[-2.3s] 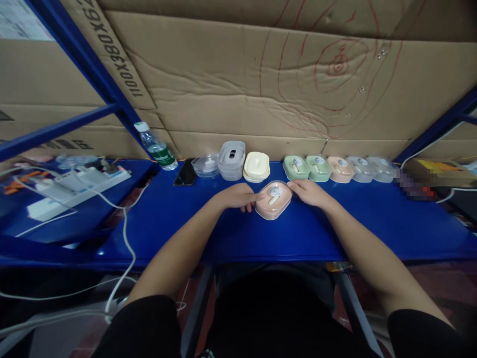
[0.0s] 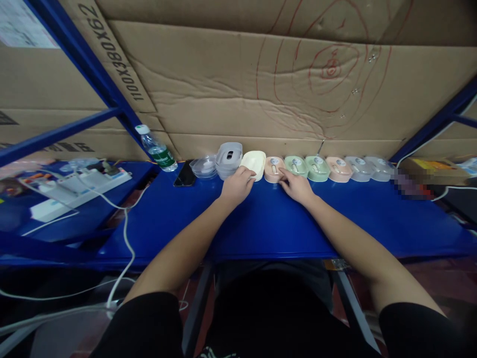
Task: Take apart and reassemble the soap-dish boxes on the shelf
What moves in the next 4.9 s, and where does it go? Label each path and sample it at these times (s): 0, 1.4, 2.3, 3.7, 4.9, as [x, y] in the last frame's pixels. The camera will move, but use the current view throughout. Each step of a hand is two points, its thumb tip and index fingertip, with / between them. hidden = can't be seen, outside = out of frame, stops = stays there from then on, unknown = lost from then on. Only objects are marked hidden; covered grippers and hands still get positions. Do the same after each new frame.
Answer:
cream soap dish base: [253, 164] [273, 203] [268, 204] hidden hidden
grey slotted soap dish tray: [229, 156] [229, 156] [241, 143] [269, 202] [269, 202]
left hand: [253, 180]/[255, 176] [258, 195]/[260, 191] [237, 164]/[234, 162] [259, 194]/[253, 197] [209, 164]/[206, 167]
right hand: [282, 182]/[279, 168] [279, 195]/[293, 203] [281, 188]/[286, 191] [276, 194]/[292, 202] [278, 195]/[294, 202]

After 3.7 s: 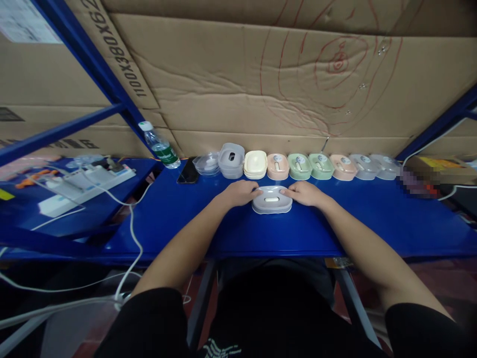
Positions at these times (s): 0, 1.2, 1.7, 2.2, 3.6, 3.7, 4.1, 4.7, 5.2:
grey slotted soap dish tray: [272, 199] [272, 200] [272, 201] [272, 201] [278, 199] [278, 200] [277, 199] [291, 205] [308, 200]
clear soap dish lid with sticker: [208, 163] [209, 162] [227, 137] [272, 182] [279, 192] [278, 193] [277, 192] [292, 198] [309, 194]
left hand: [261, 191]/[256, 195] [212, 161]/[208, 164] [202, 137]/[209, 146] [258, 170]/[262, 168] [274, 193]/[265, 188] [274, 192]/[265, 188] [272, 192]/[263, 192] [280, 207]/[274, 204] [276, 207]/[273, 199]
right hand: [279, 191]/[295, 200] [281, 193]/[297, 200] [284, 183]/[288, 185] [286, 180]/[294, 191] [288, 188]/[304, 200] [288, 188]/[304, 199] [286, 186]/[300, 200] [294, 182]/[293, 180] [300, 202]/[297, 188]

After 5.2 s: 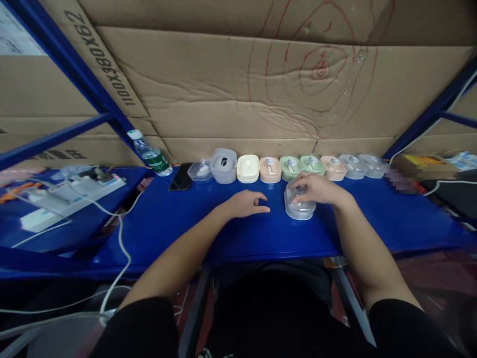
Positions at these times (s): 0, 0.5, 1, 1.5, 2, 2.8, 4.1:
grey slotted soap dish tray: [300, 202] [320, 202] [361, 192] [369, 190] [377, 187] [381, 188] [381, 188]
clear soap dish lid with sticker: [300, 196] [321, 197] [361, 187] [369, 185] [378, 182] [382, 183] [382, 183]
cream soap dish base: [247, 167] [247, 167] [247, 167] [247, 167] [247, 167] [246, 168] [266, 172]
left hand: [270, 211]/[266, 203] [268, 209]/[267, 198] [268, 211]/[267, 201] [269, 211]/[267, 201] [269, 212]/[267, 202] [241, 176]/[240, 170] [255, 183]/[248, 181]
right hand: [292, 204]/[289, 191] [316, 196]/[325, 188] [354, 187]/[357, 183] unknown

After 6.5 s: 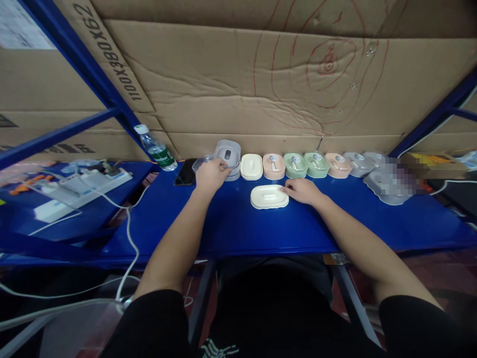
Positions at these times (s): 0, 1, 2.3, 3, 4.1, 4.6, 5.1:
grey slotted soap dish tray: [227, 154] [273, 169] [269, 192] [269, 194] stops
clear soap dish lid with sticker: [201, 164] [201, 164] [201, 164] [201, 164] hidden [269, 178] [269, 189]
left hand: [230, 171]/[226, 168] [256, 172]/[248, 178] [258, 190]/[255, 193] [236, 165]/[234, 163] unknown
right hand: [281, 188]/[288, 192] [287, 172]/[287, 159] [278, 188]/[293, 197] [277, 187]/[291, 197] [279, 185]/[291, 193] [285, 173]/[286, 180] [281, 177]/[291, 190]

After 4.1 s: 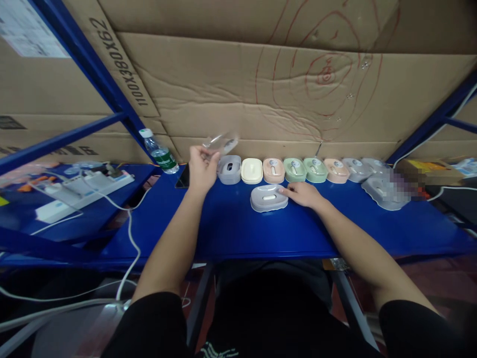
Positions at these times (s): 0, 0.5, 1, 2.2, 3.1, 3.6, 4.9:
grey slotted soap dish tray: [269, 198] [269, 199] [269, 200] [269, 201] [299, 193] [318, 193] [338, 196]
clear soap dish lid with sticker: hidden [269, 182] [269, 192] [269, 194] [299, 188] [317, 188] [338, 191]
right hand: [279, 189]/[291, 197] [284, 178]/[286, 184] [281, 181]/[290, 194] [279, 186]/[290, 198] [267, 206]/[266, 199] [293, 207]/[287, 206] [288, 183]/[296, 191]

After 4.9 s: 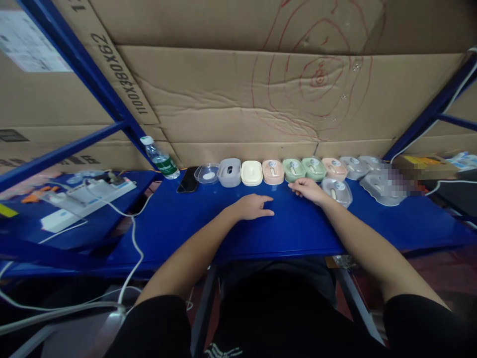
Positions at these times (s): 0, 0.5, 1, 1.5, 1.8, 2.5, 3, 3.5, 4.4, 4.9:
grey slotted soap dish tray: [337, 194] [354, 193] [360, 193] [355, 194] stops
clear soap dish lid with sticker: [337, 189] [353, 188] [359, 188] [354, 189] stops
cream soap dish base: [251, 172] [251, 172] [251, 172] [252, 175] [252, 176] [275, 187] [274, 203] stops
grey slotted soap dish tray: [230, 171] [230, 171] [230, 171] [230, 171] [230, 171] [230, 171] [230, 171] [231, 170] [273, 181] [275, 189]
left hand: [274, 214]/[273, 200] [268, 205]/[266, 195] [261, 193]/[257, 183] [251, 189]/[254, 186] [251, 187]/[252, 185] [265, 189]/[263, 182] [265, 201]/[263, 198] [239, 181]/[235, 174] [256, 171]/[258, 176] [261, 186]/[264, 188]
right hand: [287, 184]/[296, 191] [302, 190]/[312, 192] [307, 186]/[317, 188] [293, 193]/[301, 195] [293, 194]/[300, 195] [288, 186]/[297, 191] [282, 197]/[297, 201] [283, 197]/[296, 200] [287, 182]/[291, 184] [287, 182]/[297, 193]

